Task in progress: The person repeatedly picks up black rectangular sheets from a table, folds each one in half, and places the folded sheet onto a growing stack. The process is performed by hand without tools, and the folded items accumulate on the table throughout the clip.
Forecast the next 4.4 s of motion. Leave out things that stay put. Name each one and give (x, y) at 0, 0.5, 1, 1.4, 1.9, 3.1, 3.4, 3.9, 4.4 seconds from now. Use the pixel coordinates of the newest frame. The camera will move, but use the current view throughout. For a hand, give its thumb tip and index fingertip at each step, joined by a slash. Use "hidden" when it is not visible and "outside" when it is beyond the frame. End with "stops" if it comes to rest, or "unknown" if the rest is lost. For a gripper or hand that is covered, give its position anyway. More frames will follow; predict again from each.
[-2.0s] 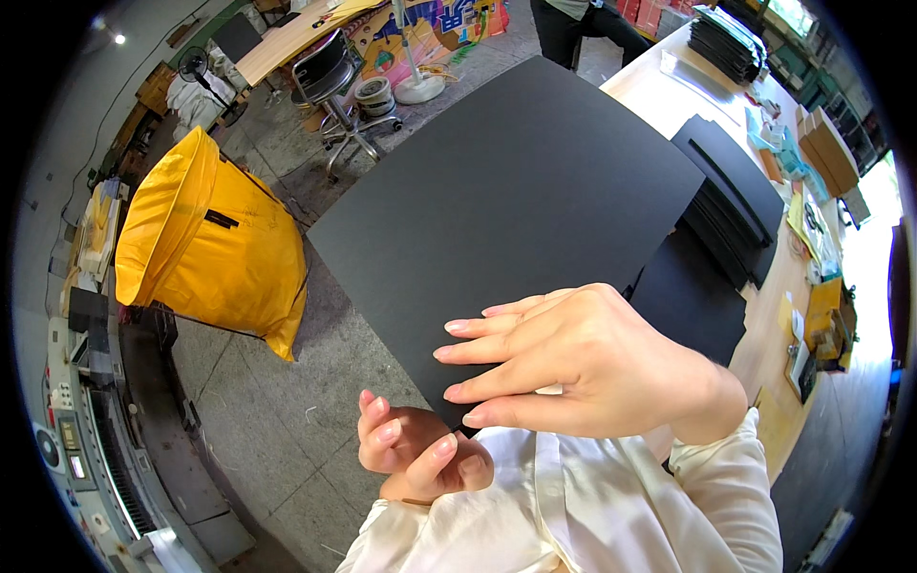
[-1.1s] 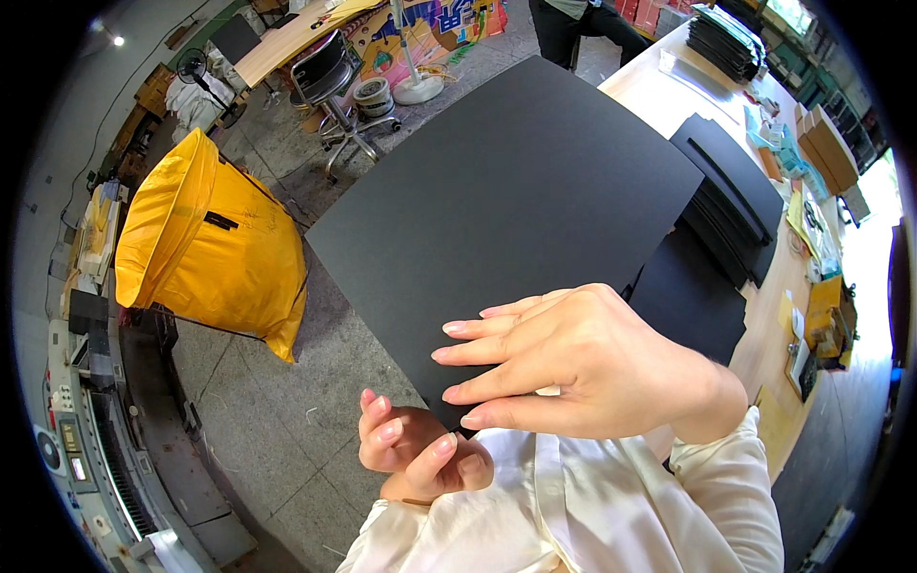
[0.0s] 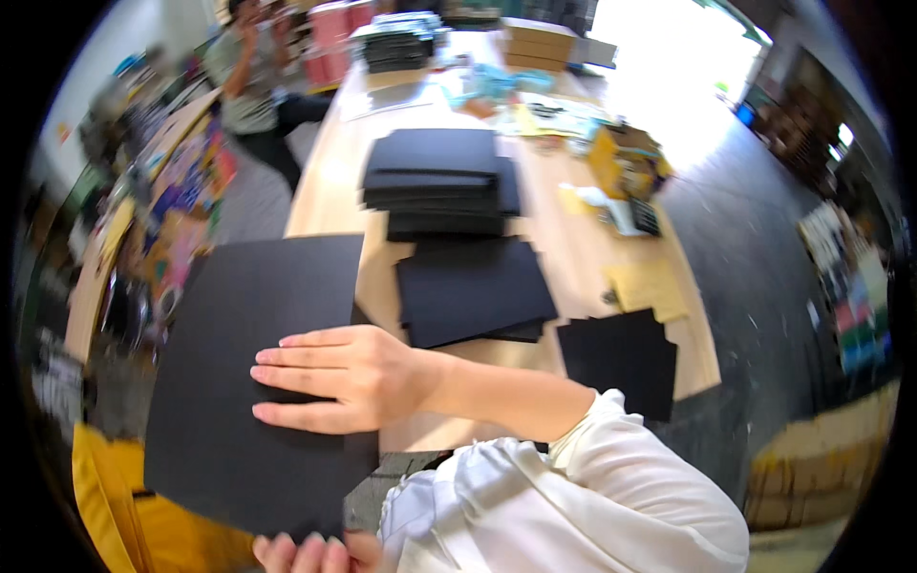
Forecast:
bunch of black sheets: (258, 375) (642, 358) (618, 372) (617, 376) (620, 374) (602, 378) (520, 307) (481, 295) (456, 281)
small pile of black sheets: (619, 361) (619, 361) (625, 352) (620, 354) (622, 360) (604, 376) (522, 304) (482, 292) hidden
left hand: (332, 536)/(331, 541) (549, 374)/(552, 358) (578, 401)/(592, 379) (575, 405)/(588, 381) (577, 408)/(590, 382) (545, 385)/(535, 368) (468, 324)/(440, 294) (430, 304)/(404, 276) (460, 307)/(436, 273)
right hand: (316, 403)/(281, 399) (645, 390)/(642, 372) (668, 391)/(680, 385) (660, 390)/(671, 397) (660, 358)/(660, 349) (632, 391)/(639, 374) (572, 316)/(587, 297) (528, 305)/(550, 284) (503, 276)/(510, 246)

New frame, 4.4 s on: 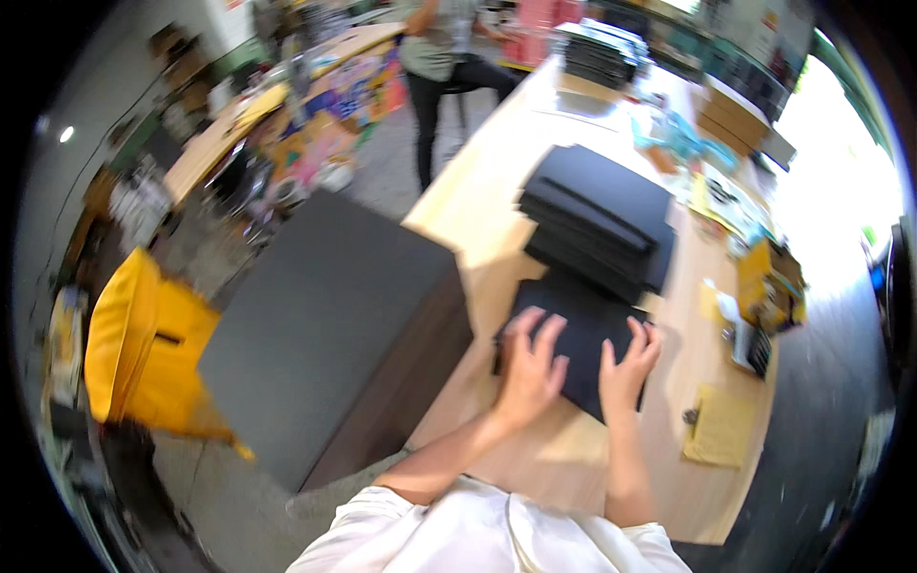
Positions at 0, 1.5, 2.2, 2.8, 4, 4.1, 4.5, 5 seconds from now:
left hand: (556, 360)/(552, 320) (306, 514)/(269, 466) (319, 519)/(274, 484) (318, 523)/(273, 490) (315, 521)/(273, 488) (315, 521)/(273, 488) (316, 520)/(274, 489) (314, 521)/(279, 482)
right hand: (610, 347)/(631, 322) (292, 470)/(277, 454) stops

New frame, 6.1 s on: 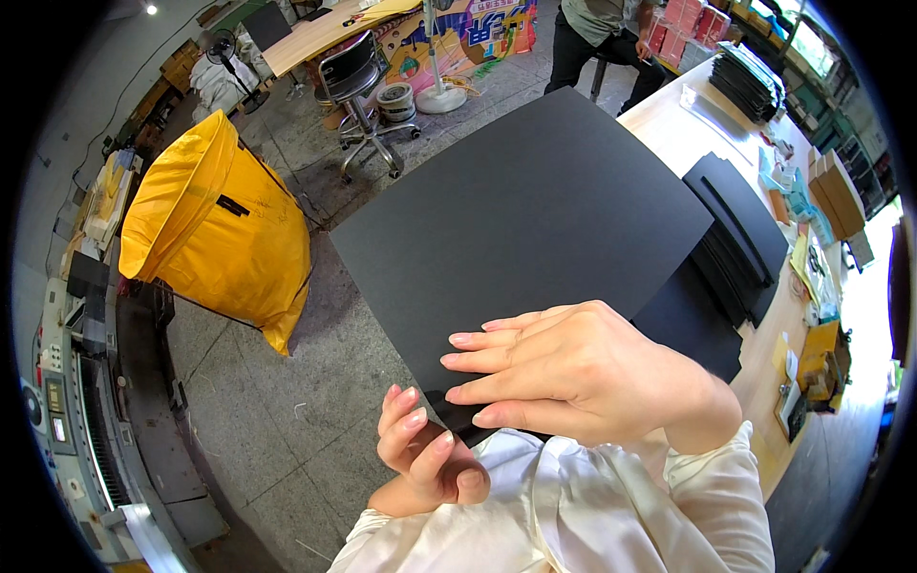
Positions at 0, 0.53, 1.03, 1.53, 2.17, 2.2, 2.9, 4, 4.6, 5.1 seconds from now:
bunch of black sheets: (521, 244) (523, 239) (522, 241) (526, 242) (539, 239) (536, 238) (745, 477) (651, 495) (651, 495) hidden
bunch of black sheets: hidden hidden hidden hidden hidden hidden (676, 326) (532, 272) (519, 258) (519, 247)
left hand: (461, 477)/(437, 435) (466, 481)/(449, 436) (468, 481)/(450, 436) (466, 477)/(442, 437) (433, 409)/(441, 405) (426, 410)/(433, 405) (626, 493)/(637, 490) (411, 477)/(411, 445) (445, 460)/(441, 405) (442, 466)/(438, 413)
right hand: (494, 414)/(475, 389) (494, 413)/(475, 389) (496, 414)/(474, 390) (497, 412)/(478, 388) (494, 423)/(456, 364) (502, 398)/(460, 343) (714, 511)/(726, 496) (496, 444)/(469, 404) (488, 421)/(470, 399) (486, 419)/(471, 396)

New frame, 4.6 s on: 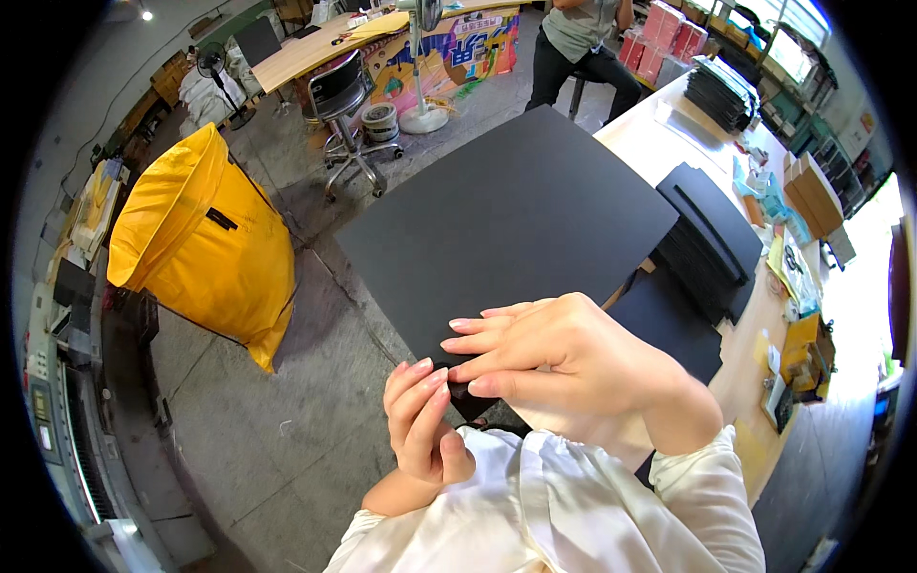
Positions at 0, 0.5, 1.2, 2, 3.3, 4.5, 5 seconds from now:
bunch of black sheets: (507, 241) (508, 230) (511, 230) (512, 229) (528, 232) (679, 491) (725, 508)
left hand: (444, 440)/(440, 385) (442, 446)/(436, 391) (450, 451)/(445, 411) (445, 448)/(442, 410) (439, 403)/(440, 394) (641, 469)/(665, 474) (543, 480)/(547, 492)
right hand: (485, 389)/(467, 374) (483, 390)/(467, 371) (485, 393)/(469, 371) (484, 388)/(470, 376) (481, 398)/(464, 372) (652, 515)/(662, 497) (638, 412)/(642, 398)

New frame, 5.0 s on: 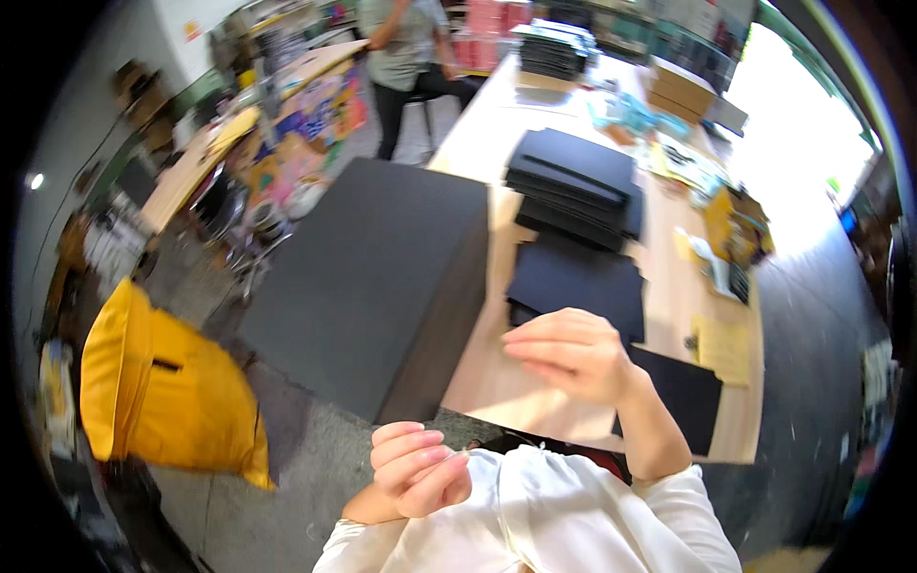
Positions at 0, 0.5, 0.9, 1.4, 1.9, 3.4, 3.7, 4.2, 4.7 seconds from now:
bunch of black sheets: (365, 279) (356, 286) (351, 287) (350, 287) (344, 281) (339, 278) stops
left hand: (463, 450)/(465, 458) (351, 451)/(347, 430) (366, 448)/(347, 408) (374, 454)/(335, 412) (378, 455)/(345, 423) stops
right hand: (531, 362)/(521, 349) (396, 408)/(369, 393) (376, 397)/(365, 384) (371, 389)/(364, 379) stops

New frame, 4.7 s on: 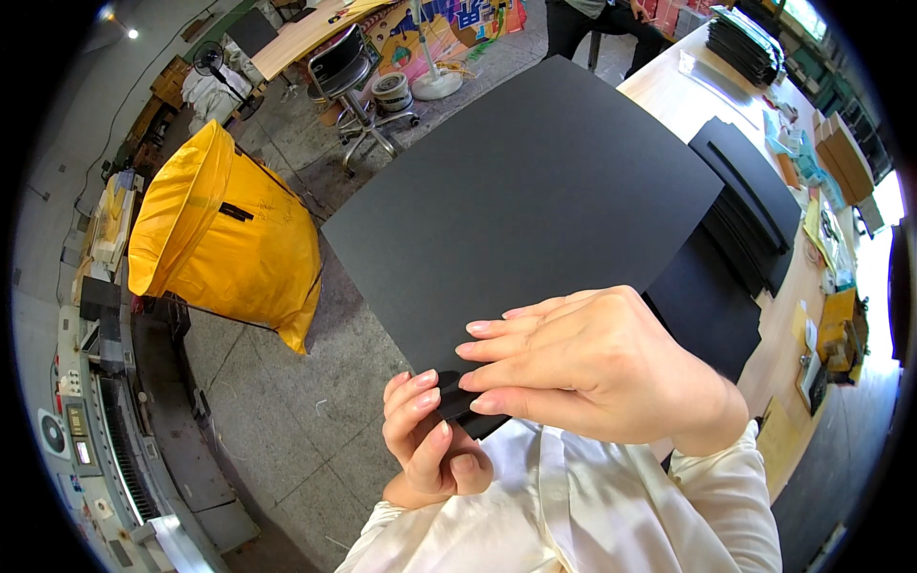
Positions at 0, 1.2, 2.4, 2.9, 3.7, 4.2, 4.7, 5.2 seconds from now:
bunch of black sheets: (523, 221) (809, 359) (723, 482) (748, 555) hidden hidden hidden hidden
bunch of black sheets: hidden hidden (609, 256) (527, 252) (513, 236) (518, 231) stops
left hand: (459, 462)/(442, 424) (530, 489)/(533, 480) (641, 481)/(666, 486) (438, 465)/(436, 432) (452, 456)/(444, 398) (453, 459)/(440, 419) (455, 461)/(448, 424) (456, 461)/(448, 424)
right hand: (495, 400)/(497, 375) (648, 316)/(630, 282) (724, 463)/(728, 451) (513, 432)/(489, 401) (491, 406)/(477, 380) stops

